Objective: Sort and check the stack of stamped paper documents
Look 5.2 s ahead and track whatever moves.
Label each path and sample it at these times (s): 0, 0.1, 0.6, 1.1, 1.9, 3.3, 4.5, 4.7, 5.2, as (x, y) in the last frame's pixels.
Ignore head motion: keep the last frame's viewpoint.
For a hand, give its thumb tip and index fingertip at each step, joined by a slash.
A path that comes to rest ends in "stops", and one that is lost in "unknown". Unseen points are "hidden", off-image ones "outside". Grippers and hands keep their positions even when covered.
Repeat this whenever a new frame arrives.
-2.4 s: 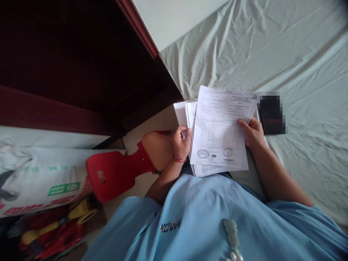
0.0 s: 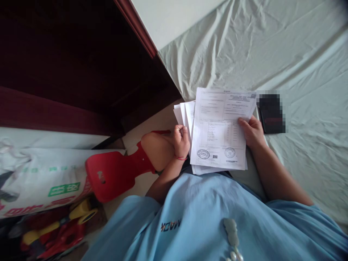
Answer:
stack of stamped paper documents: (219, 131) (219, 131) (218, 132) (219, 133) (219, 133) (216, 135) (217, 138) stops
left hand: (184, 127)/(185, 128) (184, 127)/(183, 126) (185, 127)/(187, 126) (188, 127)/(187, 128) (188, 127)/(187, 128) (184, 128)/(183, 126) (200, 130)/(194, 128) (202, 132)/(194, 126) (208, 138)/(205, 132)
right hand: (237, 119)/(236, 115) (237, 119)/(236, 115) (237, 119)/(235, 116) (237, 119)/(235, 116) (237, 119)/(235, 115) (237, 118)/(238, 125) (232, 122)/(233, 122) stops

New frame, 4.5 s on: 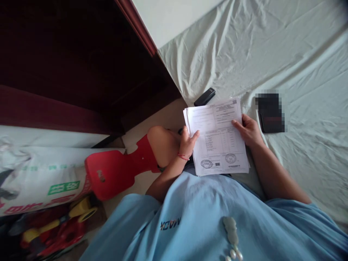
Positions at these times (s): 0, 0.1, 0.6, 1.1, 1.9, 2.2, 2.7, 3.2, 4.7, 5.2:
stack of stamped paper documents: (216, 137) (216, 138) (217, 138) (216, 134) (231, 116) (238, 127) (223, 126) (223, 132) stops
left hand: (199, 129)/(193, 127) (201, 131)/(194, 125) (207, 137)/(205, 131) (199, 134)/(200, 125) (201, 122)/(195, 111) (210, 135)/(209, 126) (201, 118)/(211, 121) (197, 127)/(211, 131) unknown
right hand: (231, 121)/(233, 121) (231, 121)/(232, 122) (231, 121)/(232, 122) (235, 126)/(228, 123) (243, 124)/(242, 107) (247, 127)/(234, 120) (236, 122)/(235, 124) (237, 124)/(236, 127) stops

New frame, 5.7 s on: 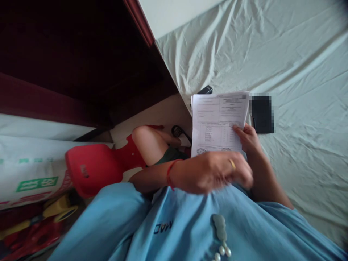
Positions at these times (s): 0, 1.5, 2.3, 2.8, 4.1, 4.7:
stack of stamped paper documents: (219, 127) (222, 136) (219, 138) (222, 143) stops
right hand: (232, 125)/(231, 126) (235, 141)/(233, 132) (244, 121)/(247, 112) (226, 110)/(217, 105) (221, 110)/(209, 105) (217, 112)/(212, 113)

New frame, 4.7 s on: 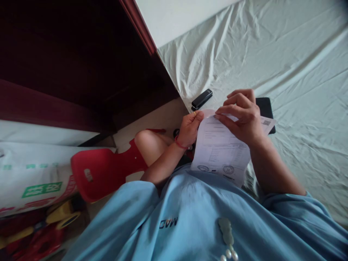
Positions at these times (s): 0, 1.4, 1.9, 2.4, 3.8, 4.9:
stack of stamped paper documents: (223, 146) (224, 147) (225, 147) (230, 146) (216, 118) (211, 131)
left hand: (204, 109)/(207, 119) (212, 115)/(206, 127) (208, 111)/(199, 126) (206, 109)/(197, 124) (180, 98)/(187, 99) (194, 129)/(195, 127)
right hand: (218, 114)/(213, 115) (219, 112)/(213, 114) (218, 111)/(212, 112) (214, 106)/(215, 111) (226, 117)/(244, 93) (234, 119)/(233, 120)

